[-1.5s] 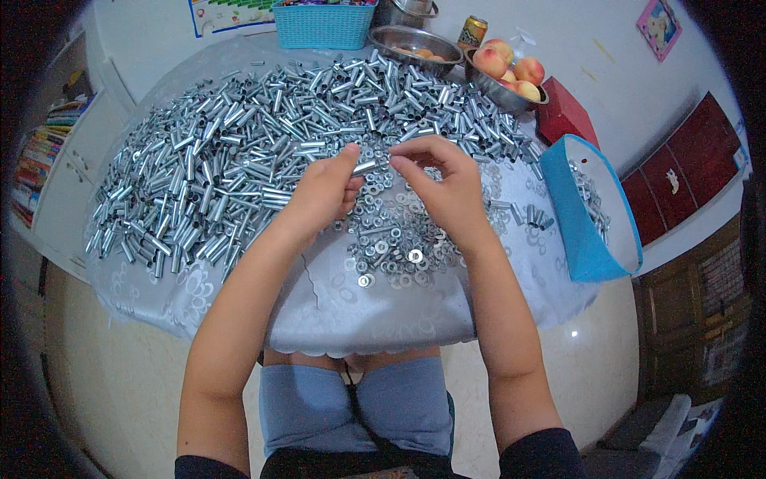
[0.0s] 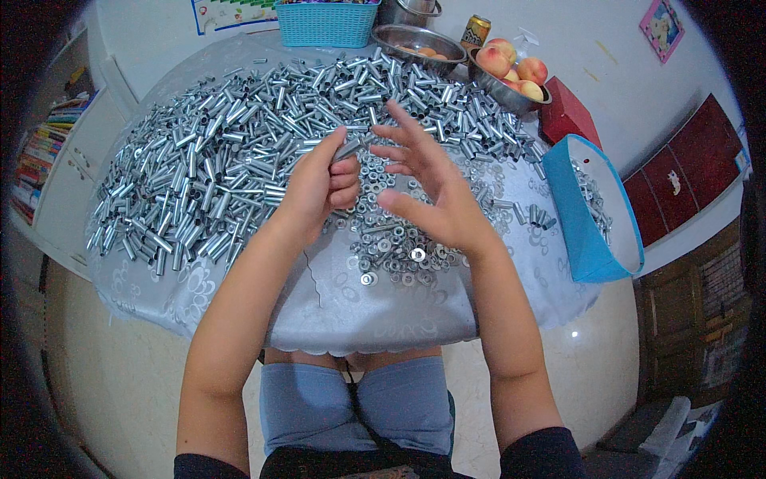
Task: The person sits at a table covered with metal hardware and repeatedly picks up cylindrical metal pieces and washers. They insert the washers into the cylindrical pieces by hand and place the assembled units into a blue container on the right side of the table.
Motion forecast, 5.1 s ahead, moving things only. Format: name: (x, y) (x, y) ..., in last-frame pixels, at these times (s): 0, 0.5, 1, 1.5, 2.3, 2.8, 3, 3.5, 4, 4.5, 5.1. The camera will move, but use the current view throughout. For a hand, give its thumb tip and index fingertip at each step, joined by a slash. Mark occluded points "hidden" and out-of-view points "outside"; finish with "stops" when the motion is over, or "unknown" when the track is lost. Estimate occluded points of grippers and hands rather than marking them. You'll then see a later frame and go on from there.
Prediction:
metal sleeve anchor bolt: (348, 148) (350, 147) (366, 158) (372, 165) (372, 171) (375, 173) (378, 176) (375, 174) (373, 175) (379, 182) (383, 181)
small metal nut: hidden (366, 199) (396, 149) (387, 162) (392, 167) (394, 171) hidden hidden hidden hidden (396, 181)
left hand: (341, 126)/(331, 171) (342, 128)/(332, 171) (356, 141)/(346, 176) (360, 141)/(356, 182) (362, 145)/(363, 190) (365, 149)/(363, 195) (370, 152)/(362, 200) (369, 154)/(362, 198) (365, 149)/(360, 194) (372, 159)/(361, 200) (375, 157)/(364, 201)
right hand: (384, 190)/(391, 117) (375, 210)/(370, 198) (399, 160)/(397, 144) (392, 166)/(386, 159) (390, 176)/(393, 184) (392, 175)/(393, 166) (394, 177)/(390, 174) (394, 176)/(393, 179) (389, 183)/(395, 192) (389, 177)/(396, 192) (390, 172)/(397, 180)

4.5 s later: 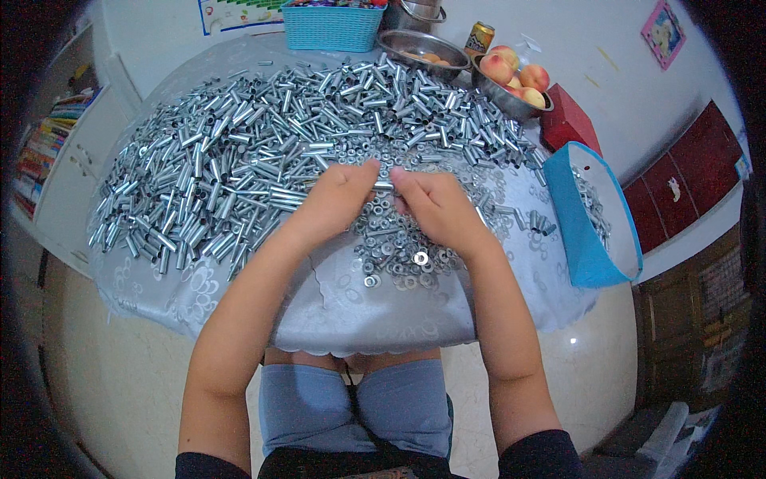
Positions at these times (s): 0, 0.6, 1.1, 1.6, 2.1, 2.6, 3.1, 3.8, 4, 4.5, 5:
left hand: (376, 163)/(365, 203) (380, 161)/(368, 204) (372, 158)/(362, 202) (368, 156)/(366, 202) (367, 158)/(362, 202) (380, 167)/(360, 192) (380, 162)/(356, 165) (322, 186)/(331, 174) (329, 198)/(338, 184) (337, 199)/(339, 187) (346, 194)/(341, 181)
right hand: (393, 181)/(399, 197) (394, 176)/(400, 185) (385, 184)/(395, 190) (391, 176)/(400, 190) (389, 182)/(393, 184) (397, 165)/(401, 203) (587, 153)/(567, 144) (510, 133)/(510, 142) (502, 132)/(502, 145) (370, 200)/(358, 180) (393, 173)/(393, 160)

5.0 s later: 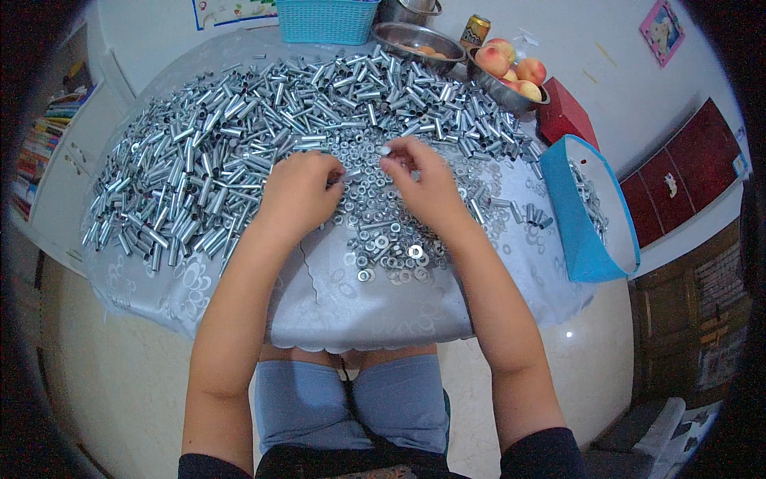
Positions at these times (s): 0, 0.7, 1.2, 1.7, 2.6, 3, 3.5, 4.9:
metal sleeve anchor bolt: hidden (354, 175) (368, 166) (366, 153) (380, 162) (377, 156) (374, 149) (356, 145)
small metal washer: hidden hidden hidden hidden (398, 188) (404, 156) (391, 150) hidden
left hand: (339, 187)/(334, 174) (358, 185)/(355, 171) (381, 181)/(378, 165) (358, 141)/(365, 152) (365, 147)/(369, 165) (362, 145)/(366, 162) (359, 144)/(364, 155) (347, 134)/(343, 166)
right hand: (387, 166)/(387, 152) (401, 145)/(397, 133) (381, 165)/(366, 142) (409, 183)/(406, 177) (404, 196)/(406, 184) (411, 156)/(410, 150) (401, 155)/(390, 143) (406, 202)/(407, 191)

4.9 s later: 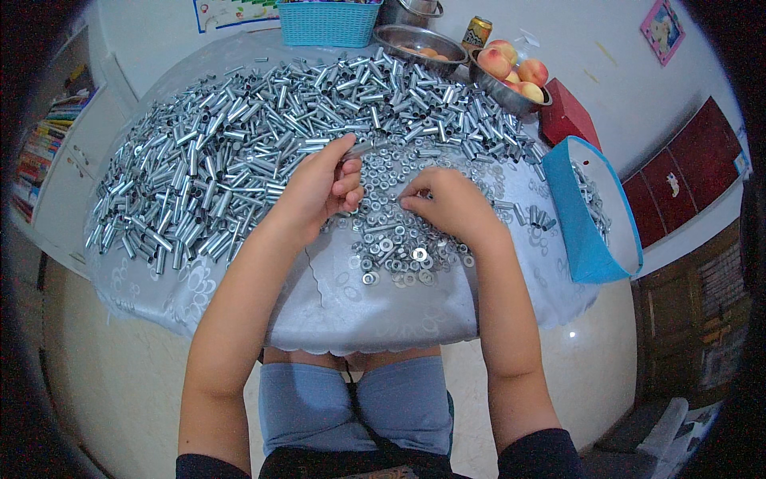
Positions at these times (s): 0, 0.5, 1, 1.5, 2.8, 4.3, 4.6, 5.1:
metal sleeve anchor bolt: (359, 148) (374, 157) (372, 157) (375, 157) (367, 153) (376, 167) stops
small metal lock washer: (399, 199) (398, 149) (393, 151) (390, 153) hidden hidden hidden hidden
small metal nut: hidden hidden hidden hidden (391, 194) (390, 168) stops
left hand: (350, 137)/(346, 169) (362, 135)/(360, 179) (359, 134)/(357, 178) (362, 134)/(356, 179) (357, 136)/(356, 174) (368, 145)/(360, 183) stops
right hand: (409, 204)/(409, 194) (407, 158)/(404, 145) (405, 160)/(400, 148) (397, 164)/(396, 153) (402, 201)/(401, 194) (395, 169)/(397, 174) (395, 171)/(395, 169) (398, 167)/(399, 158)

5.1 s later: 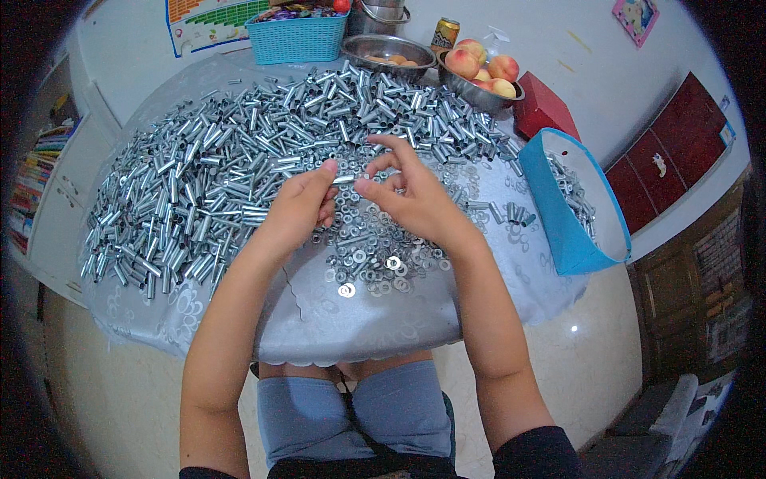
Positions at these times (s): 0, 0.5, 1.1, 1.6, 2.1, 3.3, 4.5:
right hand: (364, 179)/(366, 170) (364, 196)/(366, 184) (365, 184)/(373, 181) (366, 209)/(371, 187) (364, 188)/(368, 178) (365, 192)/(370, 177) (361, 194)/(368, 199)

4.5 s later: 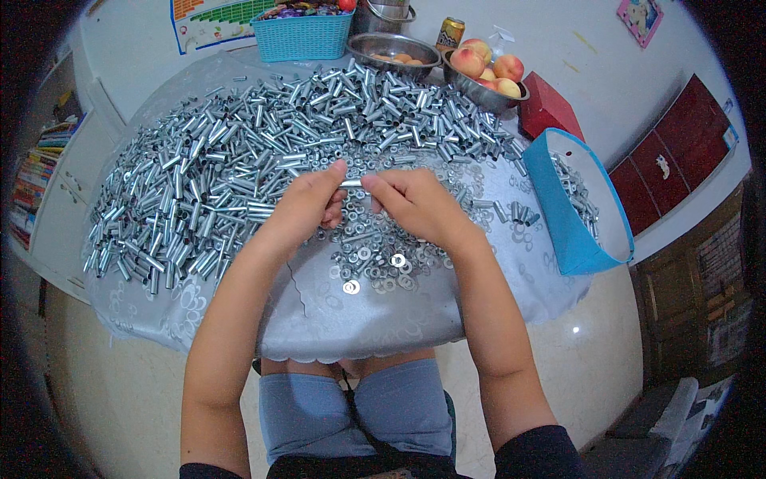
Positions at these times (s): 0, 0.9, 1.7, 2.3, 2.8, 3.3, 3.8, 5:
metal sleeve anchor bolt: (351, 183) (355, 187) (363, 184) (343, 184) (349, 200) (336, 184) (351, 178) hidden
left hand: (341, 158)/(339, 199) (352, 164)/(347, 204) (354, 183)/(340, 190) (329, 159)/(328, 197) (340, 185)/(323, 196) (321, 161)/(319, 200) (327, 170)/(319, 187) (283, 185)/(299, 170)
right hand: (367, 191)/(374, 196) (367, 174)/(372, 203) (367, 166)/(383, 207) (356, 191)/(367, 191) (356, 181)/(378, 217) (350, 187)/(357, 196) (371, 169)/(374, 200) (476, 136)/(474, 142)

